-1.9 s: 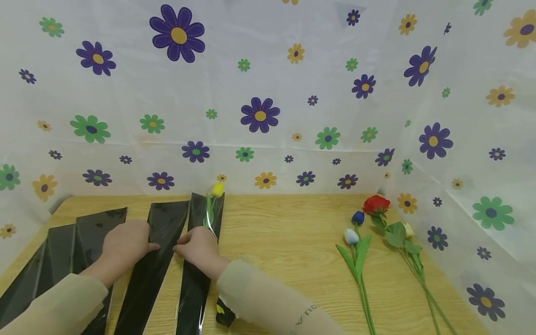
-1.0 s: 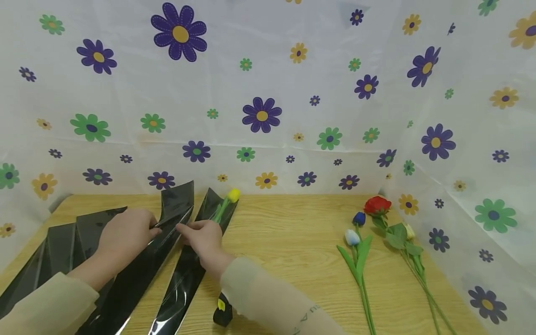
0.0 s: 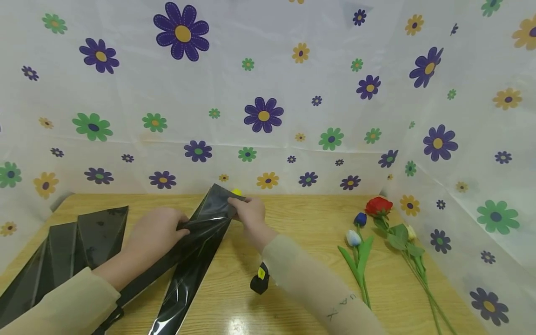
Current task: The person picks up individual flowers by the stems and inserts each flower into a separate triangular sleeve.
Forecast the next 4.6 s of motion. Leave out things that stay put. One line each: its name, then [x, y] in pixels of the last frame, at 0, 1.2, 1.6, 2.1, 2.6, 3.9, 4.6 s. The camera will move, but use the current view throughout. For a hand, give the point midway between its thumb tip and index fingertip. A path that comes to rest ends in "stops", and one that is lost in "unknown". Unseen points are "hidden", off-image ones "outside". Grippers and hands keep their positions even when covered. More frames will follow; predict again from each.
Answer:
black triangular flower sleeve: [180, 248] [207, 236] [213, 235] [175, 235] [183, 234] [178, 240] [216, 242]
left hand: [186, 227] [204, 218] [212, 215] [239, 211] [250, 218] [240, 208] [239, 203]
right hand: [224, 199] [250, 215] [255, 214] [252, 215] [252, 218] [260, 216] [265, 216]

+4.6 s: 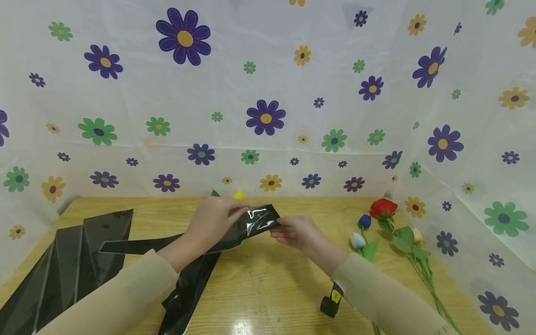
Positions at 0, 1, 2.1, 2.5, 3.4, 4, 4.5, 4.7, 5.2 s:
black triangular flower sleeve: [219, 245] [216, 250] [212, 253] [214, 254] [213, 255] [214, 256] stops
pale blue-white tulip: [361, 252] [361, 252] [361, 252] [361, 252] [361, 252] [367, 281] [367, 282] [366, 281] [370, 269]
left hand: [242, 206] [242, 206] [241, 210] [241, 212] [241, 214] stops
right hand: [267, 219] [279, 214] [352, 237] [363, 252] [352, 244] [350, 250] [345, 247] [345, 247] [348, 236]

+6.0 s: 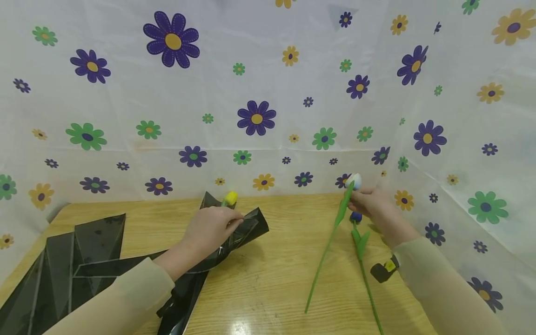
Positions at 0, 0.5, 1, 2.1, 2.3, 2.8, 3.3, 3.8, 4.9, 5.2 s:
black triangular flower sleeve: [209, 260] [211, 261] [213, 264] [224, 253] [221, 256] [218, 262] [218, 261] [240, 241] [176, 245] [177, 244]
pale blue-white tulip: [334, 229] [320, 206] [327, 189] [304, 191] [296, 198] [276, 210] [269, 217] [261, 222] [254, 219] [253, 221]
left hand: [237, 218] [237, 222] [240, 225] [246, 216] [247, 214] [249, 212] [249, 211] [252, 211] [241, 203] [244, 208]
right hand: [330, 193] [332, 175] [346, 162] [320, 168] [313, 172] [290, 185] [280, 194] [266, 210] [282, 215] [276, 216]

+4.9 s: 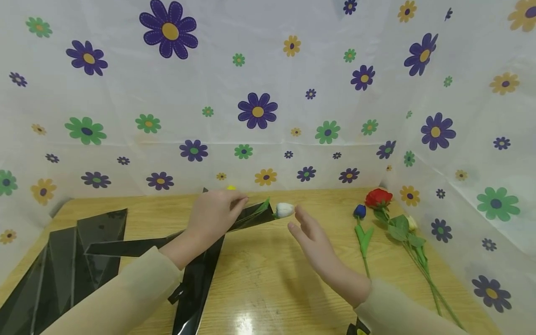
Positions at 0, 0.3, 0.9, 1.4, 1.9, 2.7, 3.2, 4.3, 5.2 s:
black triangular flower sleeve: [176, 241] [176, 240] [181, 237] [180, 236] [177, 235] [238, 235] [227, 240] [229, 242] [235, 268]
pale blue-white tulip: [255, 215] [254, 218] [260, 225] [258, 224] [253, 218] [259, 221] [259, 225] [259, 211] [242, 234]
left hand: [242, 199] [244, 204] [252, 203] [251, 202] [251, 195] [266, 194] [249, 198] [217, 238] [227, 257]
right hand: [284, 211] [277, 212] [265, 217] [266, 216] [272, 214] [242, 225] [249, 222] [261, 212] [243, 240]

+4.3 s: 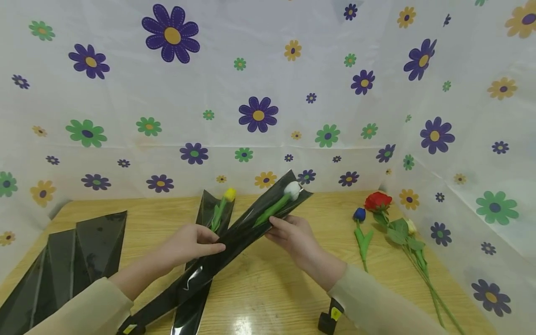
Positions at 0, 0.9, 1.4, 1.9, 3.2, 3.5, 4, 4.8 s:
black triangular flower sleeve: [229, 245] [235, 274] [236, 269] [235, 266] [232, 267] [235, 271] stops
pale blue-white tulip: [264, 217] [246, 237] [242, 233] [232, 231] [233, 231] [240, 207] stops
yellow tulip in black sleeve: [193, 298] [193, 298] [203, 247] [198, 293] [207, 283] stops
left hand: [217, 241] [227, 260] [221, 265] [222, 263] [210, 261] [211, 260] [207, 247] [164, 234]
right hand: [261, 215] [243, 243] [243, 236] [236, 233] [236, 234] [243, 228] [241, 220] [222, 218]

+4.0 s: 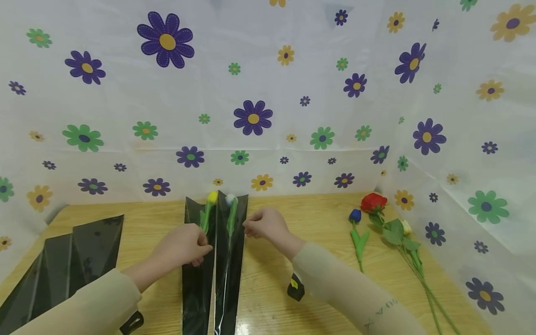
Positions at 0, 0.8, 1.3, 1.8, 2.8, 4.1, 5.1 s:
black triangular flower sleeve: [96, 258] [96, 258] [96, 258] [99, 286] [105, 270] [154, 263] [161, 267]
left hand: [203, 249] [161, 237] [135, 243] [117, 251] [129, 252] [201, 253] [245, 236]
right hand: [238, 222] [218, 220] [197, 226] [186, 231] [175, 237] [244, 223] [246, 235]

